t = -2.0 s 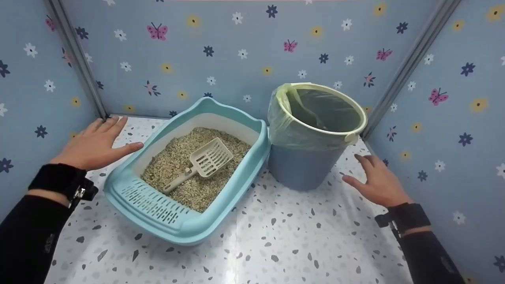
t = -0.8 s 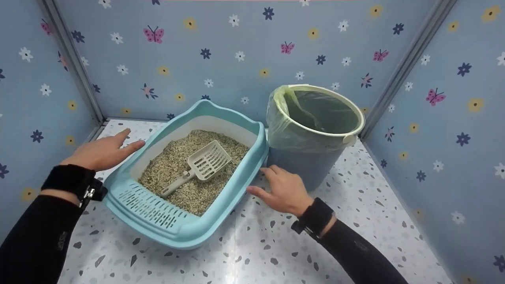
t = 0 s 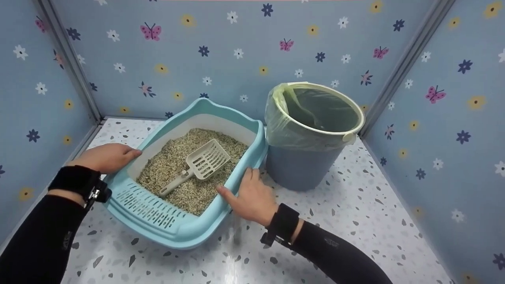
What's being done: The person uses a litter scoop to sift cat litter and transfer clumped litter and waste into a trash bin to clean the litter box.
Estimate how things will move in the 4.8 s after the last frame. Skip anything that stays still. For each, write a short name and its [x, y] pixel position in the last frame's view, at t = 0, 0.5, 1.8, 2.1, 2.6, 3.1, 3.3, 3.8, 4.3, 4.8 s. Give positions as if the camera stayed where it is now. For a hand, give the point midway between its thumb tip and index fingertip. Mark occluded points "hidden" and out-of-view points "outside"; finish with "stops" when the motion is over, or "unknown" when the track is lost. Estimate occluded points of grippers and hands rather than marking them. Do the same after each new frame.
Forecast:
light blue litter box: [185, 174] [186, 173] [203, 173] [206, 173] [213, 173] stops
beige slotted litter scoop: [200, 165] [200, 165] [200, 165] [200, 165] [200, 165] [200, 165] [200, 165] [200, 165] [218, 158] [220, 156]
left hand: [132, 154] [132, 156] [148, 175] [151, 175] [158, 181] [160, 184] [161, 181] [163, 171] stops
right hand: [229, 172] [231, 171] [245, 175] [249, 176] [255, 176] [258, 174] [258, 177] [230, 182] [209, 178] [218, 169]

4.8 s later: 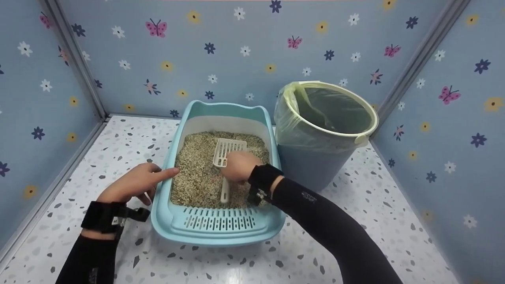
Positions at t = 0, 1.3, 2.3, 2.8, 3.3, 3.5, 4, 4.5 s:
beige slotted litter scoop: [229, 159] [246, 165] [254, 189] [251, 188] [249, 189] [246, 188] [237, 185] [233, 184]
right hand: [224, 170] [257, 162] [257, 168] [255, 168] [253, 170] [253, 170] [246, 171] [239, 170]

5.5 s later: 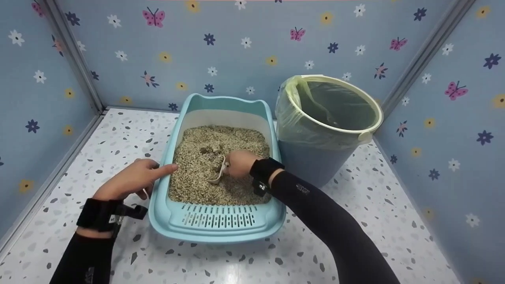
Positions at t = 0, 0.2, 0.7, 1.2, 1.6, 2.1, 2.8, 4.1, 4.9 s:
beige slotted litter scoop: [219, 171] [219, 171] [215, 171] [212, 170] [210, 170] [208, 170] [205, 169] [205, 168] [200, 164]
gray-brown litter clumps: [210, 153] [210, 153] [210, 154] [208, 153] [207, 155] [205, 157] [204, 160] [206, 162] [201, 158]
right hand: [223, 167] [223, 167] [221, 167] [218, 165] [217, 165] [214, 166] [214, 166] [219, 165] [215, 161]

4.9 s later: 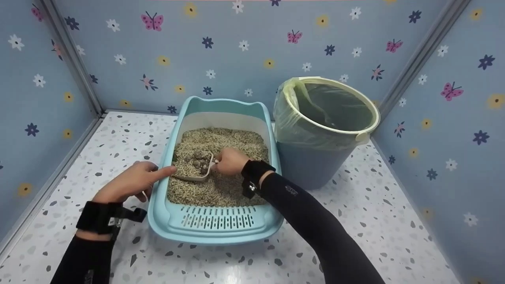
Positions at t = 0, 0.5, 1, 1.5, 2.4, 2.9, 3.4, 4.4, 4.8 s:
beige slotted litter scoop: [199, 166] [196, 165] [198, 163] [204, 154] [212, 146] [226, 147] [239, 149] [251, 154] [251, 154]
gray-brown litter clumps: [200, 160] [196, 161] [198, 158] [206, 149] [216, 142] [230, 144] [243, 148] [255, 152] [254, 152]
right hand: [213, 163] [208, 163] [209, 163] [217, 157] [229, 150] [244, 152] [254, 156] [263, 157] [262, 157]

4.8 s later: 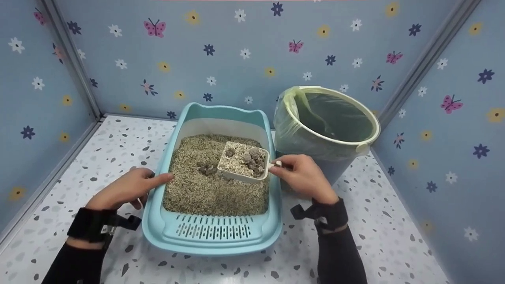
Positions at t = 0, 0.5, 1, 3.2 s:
beige slotted litter scoop: [249, 163] [238, 164] [244, 166] [239, 172]
gray-brown litter clumps: [253, 161] [241, 163] [248, 165] [238, 172]

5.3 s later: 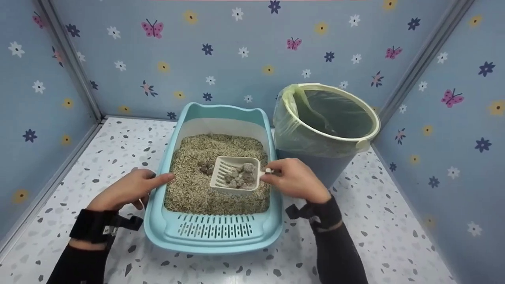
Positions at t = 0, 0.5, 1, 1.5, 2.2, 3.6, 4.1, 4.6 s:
beige slotted litter scoop: [241, 174] [253, 177] [238, 181] [248, 177] [242, 178] [240, 180] [243, 177] [244, 175]
gray-brown litter clumps: [240, 176] [252, 179] [237, 181] [245, 178] [240, 179] [239, 180] [241, 177] [242, 176]

